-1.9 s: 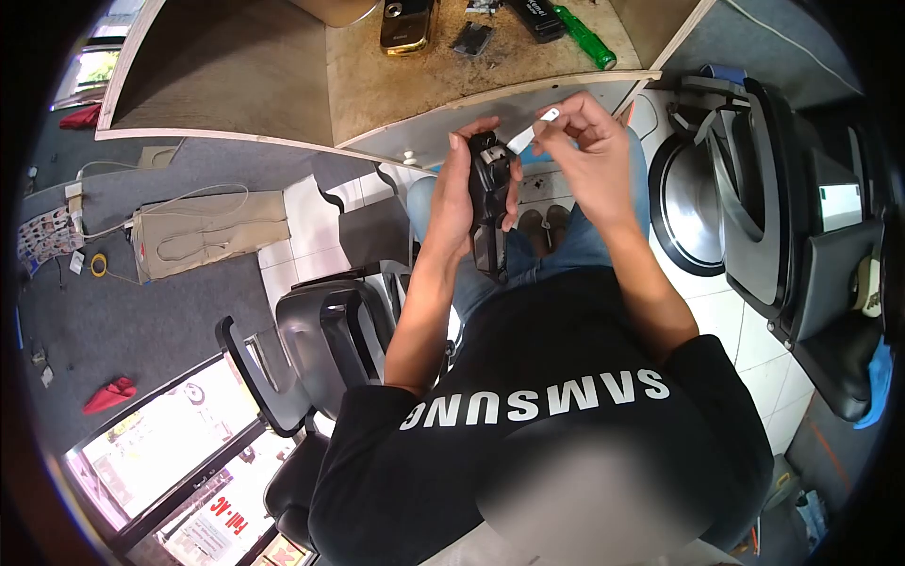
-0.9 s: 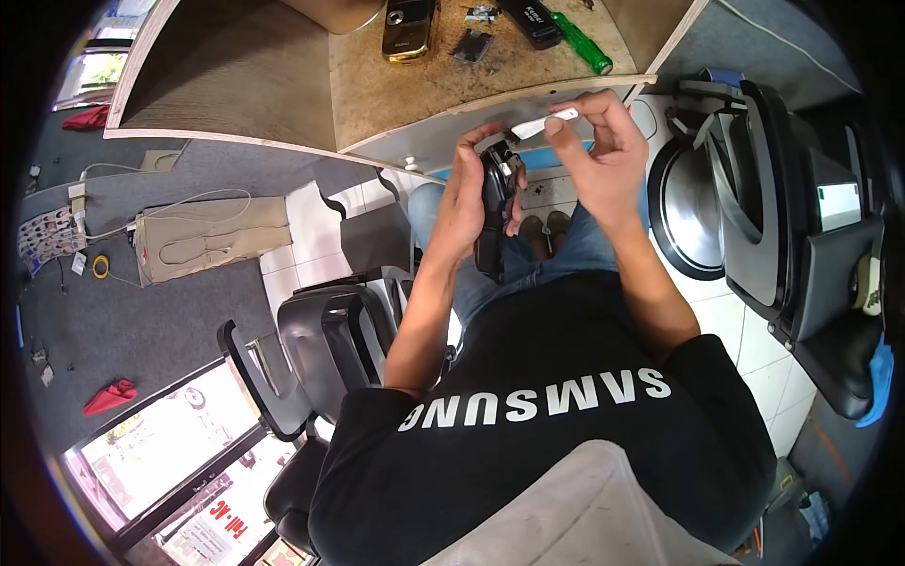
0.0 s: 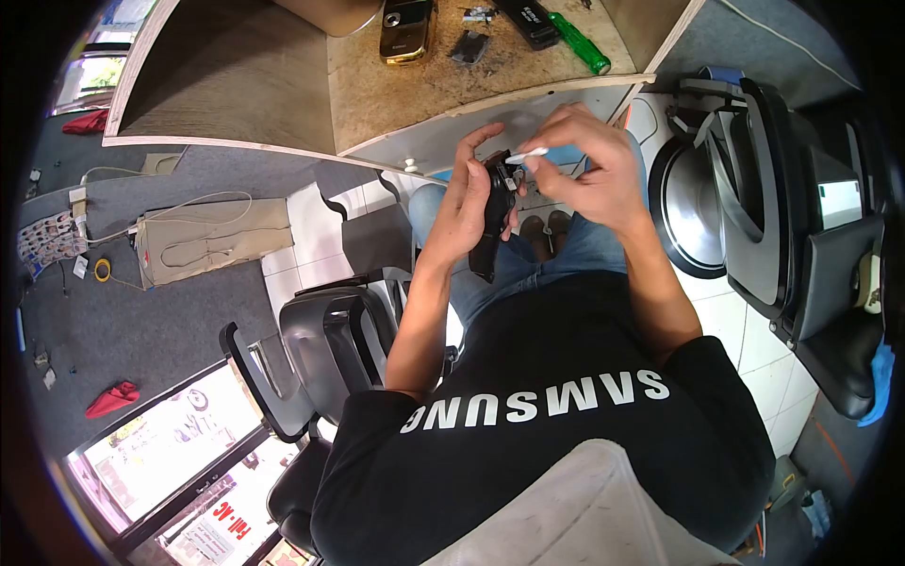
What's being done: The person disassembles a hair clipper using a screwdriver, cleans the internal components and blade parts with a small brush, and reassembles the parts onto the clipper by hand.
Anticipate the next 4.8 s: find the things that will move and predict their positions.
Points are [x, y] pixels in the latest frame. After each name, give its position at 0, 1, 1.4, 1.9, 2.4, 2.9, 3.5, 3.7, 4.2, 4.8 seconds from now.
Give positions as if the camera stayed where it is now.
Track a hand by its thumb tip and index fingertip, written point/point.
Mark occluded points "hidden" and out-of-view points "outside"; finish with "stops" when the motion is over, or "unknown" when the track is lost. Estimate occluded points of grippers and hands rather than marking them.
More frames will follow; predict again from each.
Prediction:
black hair clipper body: [492, 215] [492, 212] [498, 183] [506, 189] [481, 218] [489, 218] [484, 221] [477, 222] [479, 214] [478, 210]
small white cleaning brush: [525, 156] [533, 124] [543, 131] [533, 138] [537, 137] [522, 137] [531, 125] [520, 146] [512, 160] [500, 170]
left hand: [473, 156]/[502, 128] [477, 165]/[500, 127] [544, 199]/[487, 118] [552, 218]/[491, 120] [440, 190]/[498, 122] [453, 184]/[508, 126] [427, 171]/[511, 128] [414, 165]/[507, 127] [421, 152]/[498, 126] [421, 140]/[498, 128]
right hand: [533, 158]/[532, 143] [539, 133]/[544, 118] [543, 128]/[550, 115] [539, 141]/[538, 128] [544, 141]/[546, 124] [531, 149]/[531, 138] [534, 132]/[538, 118] [530, 145]/[534, 129] [521, 168]/[520, 158] [511, 182]/[511, 169]

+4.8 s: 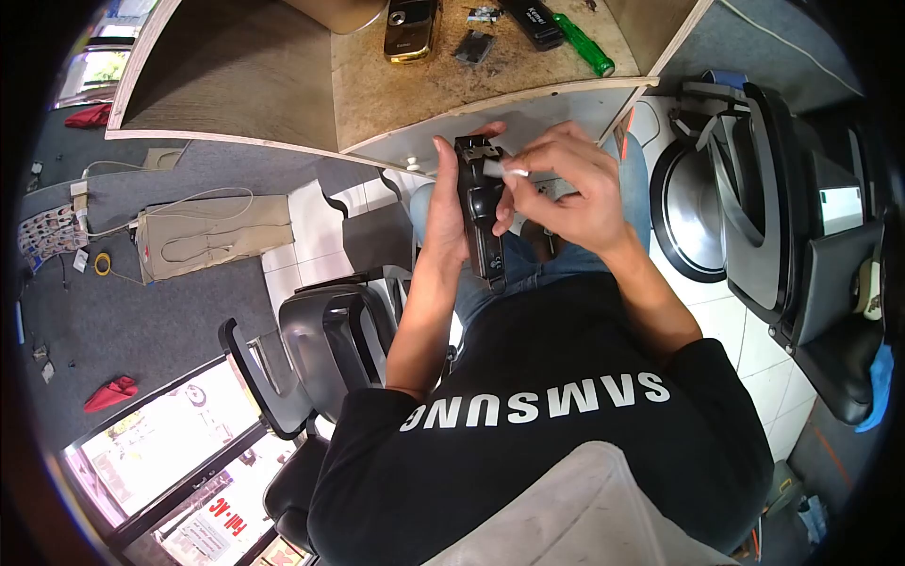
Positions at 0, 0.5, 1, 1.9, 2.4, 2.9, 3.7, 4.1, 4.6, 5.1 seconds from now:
black hair clipper body: [481, 209] [490, 206] [492, 203] [499, 205] [497, 205] [488, 219] [489, 221] [491, 221] [480, 211] [479, 208]
small white cleaning brush: [503, 170] [505, 158] [506, 156] [526, 134] [545, 123] [527, 138] [510, 164] [510, 157] [537, 132] [495, 162]
left hand: [425, 138]/[502, 128] [439, 137]/[501, 125] [444, 141]/[499, 130] [458, 159]/[495, 122] [446, 162]/[498, 120] [422, 150]/[517, 129] [427, 151]/[513, 135] [432, 152]/[517, 138] [417, 137]/[508, 125] [420, 139]/[494, 135]
right hand: [514, 182]/[514, 169] [523, 163]/[522, 150] [520, 164]/[518, 153] [533, 135]/[538, 120] [546, 122]/[550, 110] [539, 138]/[541, 124] [520, 167]/[514, 159] [524, 157]/[519, 148] [542, 143]/[543, 128] [513, 178]/[507, 164]

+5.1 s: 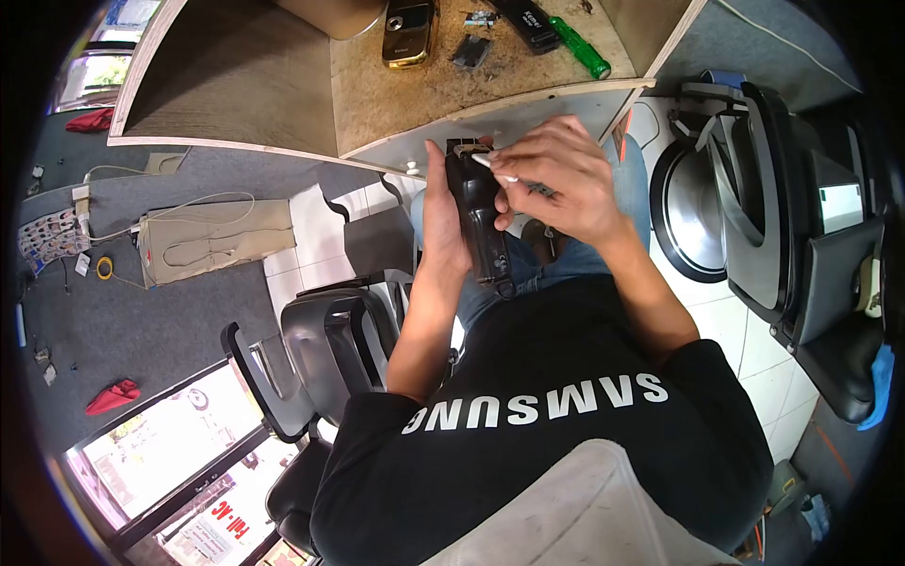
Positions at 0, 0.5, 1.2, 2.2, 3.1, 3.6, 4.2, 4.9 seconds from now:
black hair clipper body: [478, 212] [477, 214] [474, 222] [491, 228] [491, 227] [448, 194] [382, 109] [384, 113]
small white cleaning brush: [492, 167] [507, 168] [533, 126] [526, 146] [499, 173] [568, 55] [479, 28] outside
left hand: [419, 145]/[492, 139] [426, 138]/[502, 137] [419, 143]/[513, 136] [465, 187]/[519, 135] [438, 177]/[518, 139] [372, 147]/[458, 94] [324, 62]/[372, 28] [354, 53]/[386, 30]
right hand: [510, 182]/[504, 169] [518, 174]/[518, 160] [544, 131]/[546, 121] [537, 148]/[537, 137] [518, 179]/[512, 172] [577, 59]/[583, 45] [487, 36]/[494, 28] outside

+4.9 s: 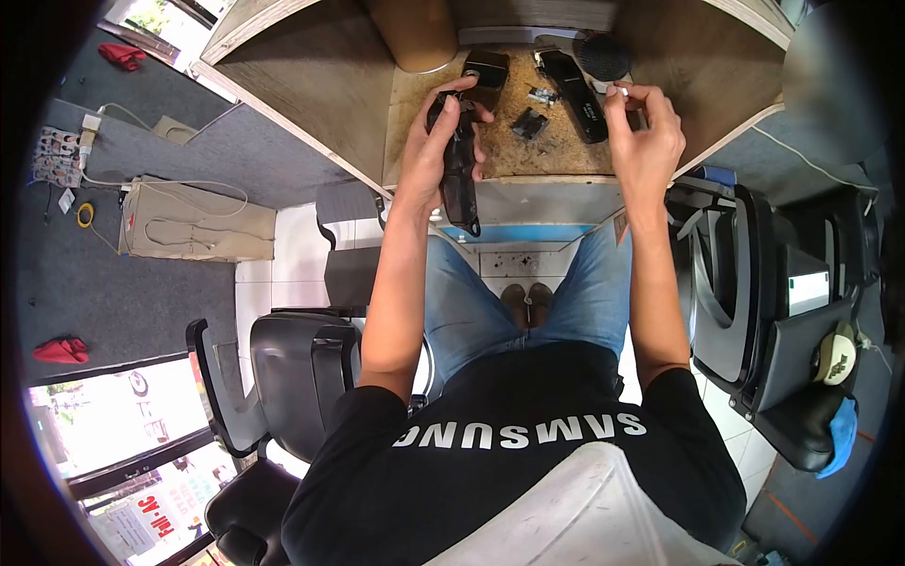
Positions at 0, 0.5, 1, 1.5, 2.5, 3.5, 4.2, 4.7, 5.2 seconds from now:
black hair clipper body: [457, 160] [456, 160] [436, 147] [437, 145] [415, 121] [429, 125] stops
small white cleaning brush: [619, 92] [612, 86] [497, 168] hidden hidden [580, 124] [584, 251] [576, 256] [559, 251]
large metal clipper blade: [530, 123] [530, 123] [530, 123] [530, 123] [529, 123] [542, 106] [540, 239] stops
left hand: [450, 95]/[473, 82] [453, 97]/[471, 82] [419, 102]/[425, 76] [448, 119]/[426, 124] [435, 113]/[409, 109] [491, 179]/[456, 145] [537, 251]/[540, 251] stops
right hand: [615, 92]/[623, 92] [613, 85]/[622, 84] [471, 188]/[494, 166] [453, 194]/[487, 171] [527, 137]/[552, 120] [553, 116]/[562, 116] [570, 248]/[562, 253] [582, 257]/[573, 247] [564, 251]/[557, 243]

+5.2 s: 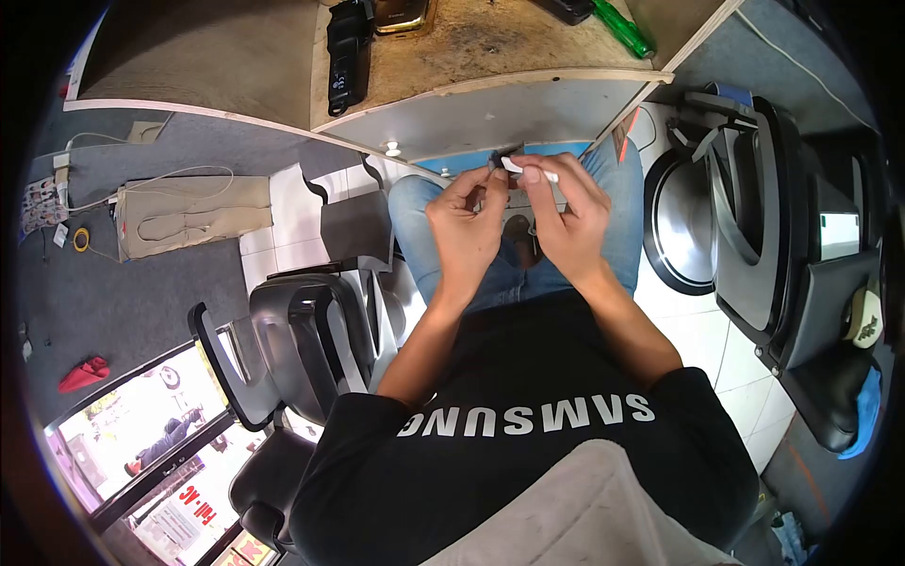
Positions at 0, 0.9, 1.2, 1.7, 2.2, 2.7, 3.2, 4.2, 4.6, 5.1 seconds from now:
small white cleaning brush: [525, 170] [553, 144] [539, 150] [552, 130] [528, 136] [583, 109] [527, 123] [533, 122] [550, 105] [548, 116]
large metal clipper blade: [506, 158] [508, 146] [512, 145] [504, 131] [498, 131] [482, 119] [484, 135] [500, 125] [500, 128] [483, 125]
left hand: [501, 170]/[505, 170] [502, 158]/[506, 163] [505, 155]/[510, 158] [495, 143]/[501, 149] [494, 145]/[501, 149] [474, 130]/[486, 136] [471, 133]/[494, 153] [501, 134]/[501, 146] [492, 133]/[493, 147] [475, 125]/[481, 141]
right hand: [531, 169]/[521, 161] [556, 141]/[551, 133] [543, 147]/[534, 139] [558, 129]/[551, 121] [541, 132]/[532, 124] [583, 108]/[570, 105] [491, 139]/[487, 116] [544, 107]/[529, 113] [543, 96]/[533, 103] [544, 107]/[536, 115]

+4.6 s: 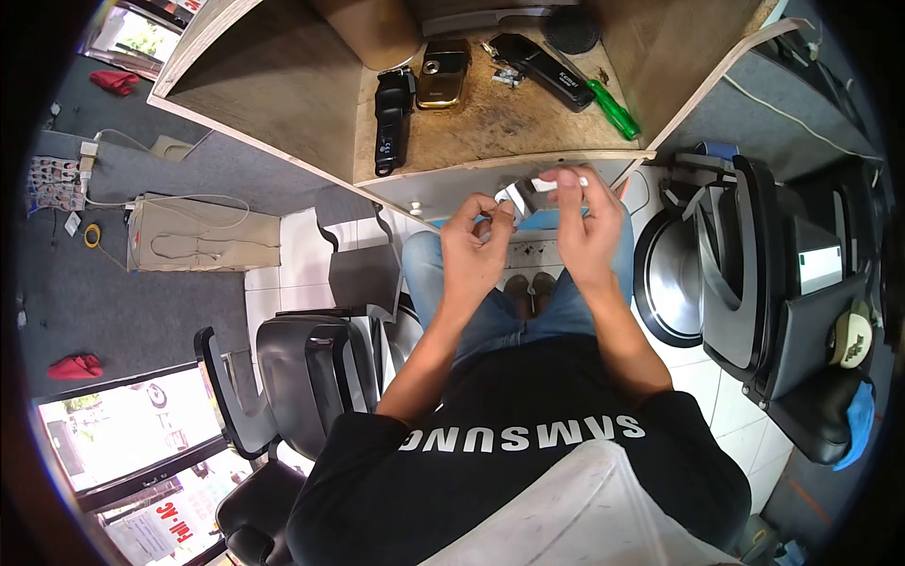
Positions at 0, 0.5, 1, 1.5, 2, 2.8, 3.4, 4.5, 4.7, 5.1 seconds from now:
small white cleaning brush: [556, 184] [553, 192] [529, 196] [541, 194] [549, 191] [563, 187] [558, 187] [562, 184] [574, 137] hidden
large metal clipper blade: [515, 200] [502, 197] [506, 201] [498, 196] [508, 205] [513, 193] [502, 189] [500, 193] [469, 150] [482, 120]
left hand: [508, 204]/[507, 215] [496, 197]/[499, 210] [506, 204]/[505, 215] [488, 197]/[494, 209] [489, 208]/[502, 216] [505, 200]/[514, 215] [495, 198]/[504, 211] [488, 199]/[494, 213] [460, 158]/[458, 172] [471, 117]/[461, 131]
right hand: [551, 177]/[543, 182] [551, 185]/[544, 191] [533, 189]/[528, 194] [548, 182]/[534, 194] [524, 194]/[516, 185] [531, 184]/[527, 192] [552, 181]/[541, 183] [562, 169]/[551, 175] [563, 135]/[561, 142] [525, 81]/[523, 80]

